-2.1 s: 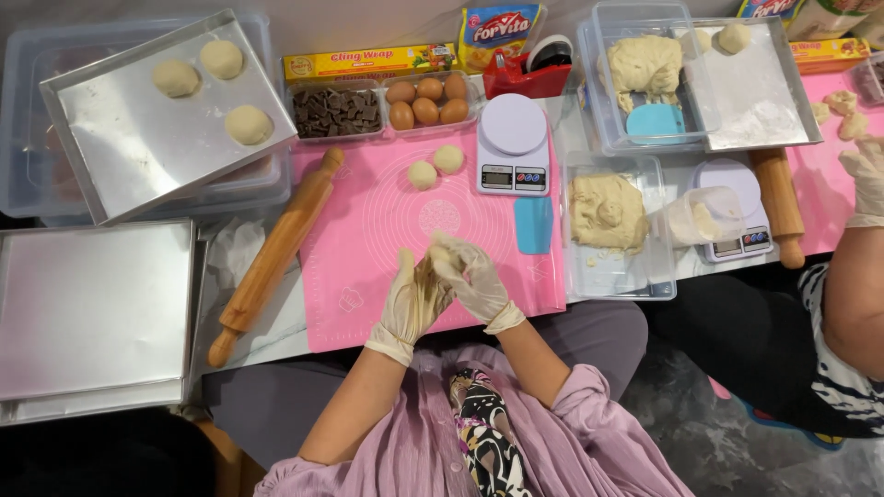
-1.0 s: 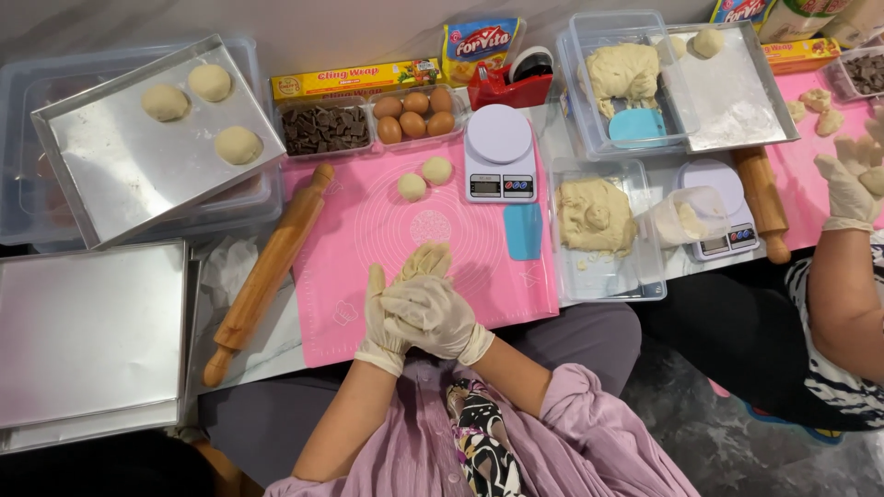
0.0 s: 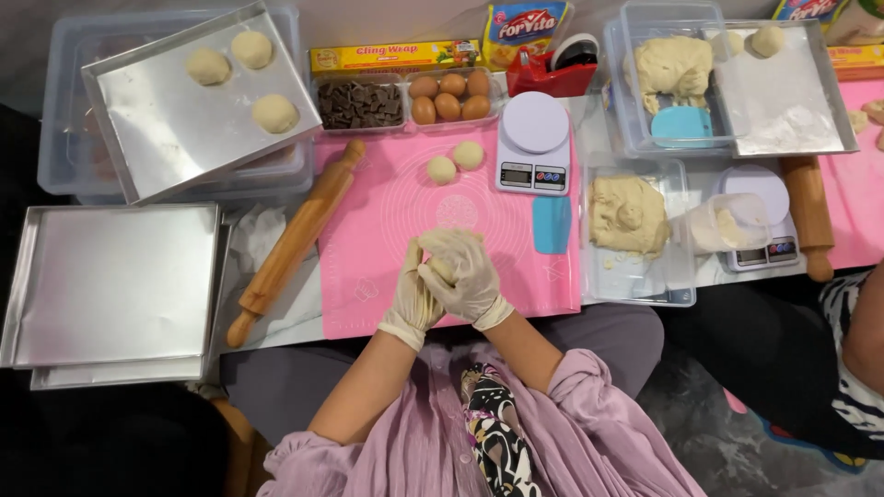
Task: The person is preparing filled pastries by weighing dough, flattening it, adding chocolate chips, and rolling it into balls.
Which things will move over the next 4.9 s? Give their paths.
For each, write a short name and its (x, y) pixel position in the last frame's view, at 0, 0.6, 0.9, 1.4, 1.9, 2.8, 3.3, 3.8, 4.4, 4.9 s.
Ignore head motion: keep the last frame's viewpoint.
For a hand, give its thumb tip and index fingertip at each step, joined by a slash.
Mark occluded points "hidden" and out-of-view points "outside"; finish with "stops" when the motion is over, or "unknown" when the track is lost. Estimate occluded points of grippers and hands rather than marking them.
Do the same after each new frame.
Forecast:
pale dough ball: (442, 269) (438, 288) (438, 289) (433, 296) (434, 299) (440, 283) (438, 290) (438, 279) (440, 281) (472, 250)
left hand: (412, 243)/(452, 241) (409, 242)/(454, 242) (422, 242)/(458, 249) (421, 246)/(460, 266) (426, 251)/(464, 266) (420, 242)/(453, 241) (421, 243)/(456, 244) (403, 262)/(435, 252) (410, 258)/(451, 256) (412, 235)/(410, 244)
right hand: (415, 278)/(419, 245) (409, 316)/(429, 247) (408, 313)/(434, 238) (440, 300)/(434, 281) (444, 300)/(444, 285) (422, 315)/(434, 253) (422, 326)/(429, 252) (414, 291)/(414, 262) (418, 289)/(421, 257) (450, 255)/(464, 223)

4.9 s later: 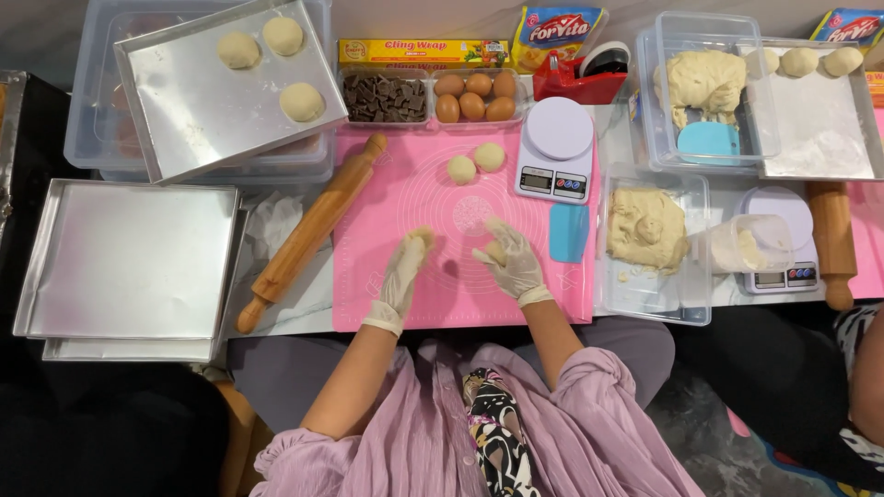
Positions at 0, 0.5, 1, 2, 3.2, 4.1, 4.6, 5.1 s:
left hand: (437, 232)/(435, 240) (402, 249)/(394, 222) stops
right hand: (473, 255)/(491, 225) (474, 271)/(508, 217) (456, 266)/(498, 215) (476, 245)/(485, 225) (470, 254)/(476, 235) (471, 267)/(496, 213) (480, 276)/(520, 224) (481, 275)/(514, 229)

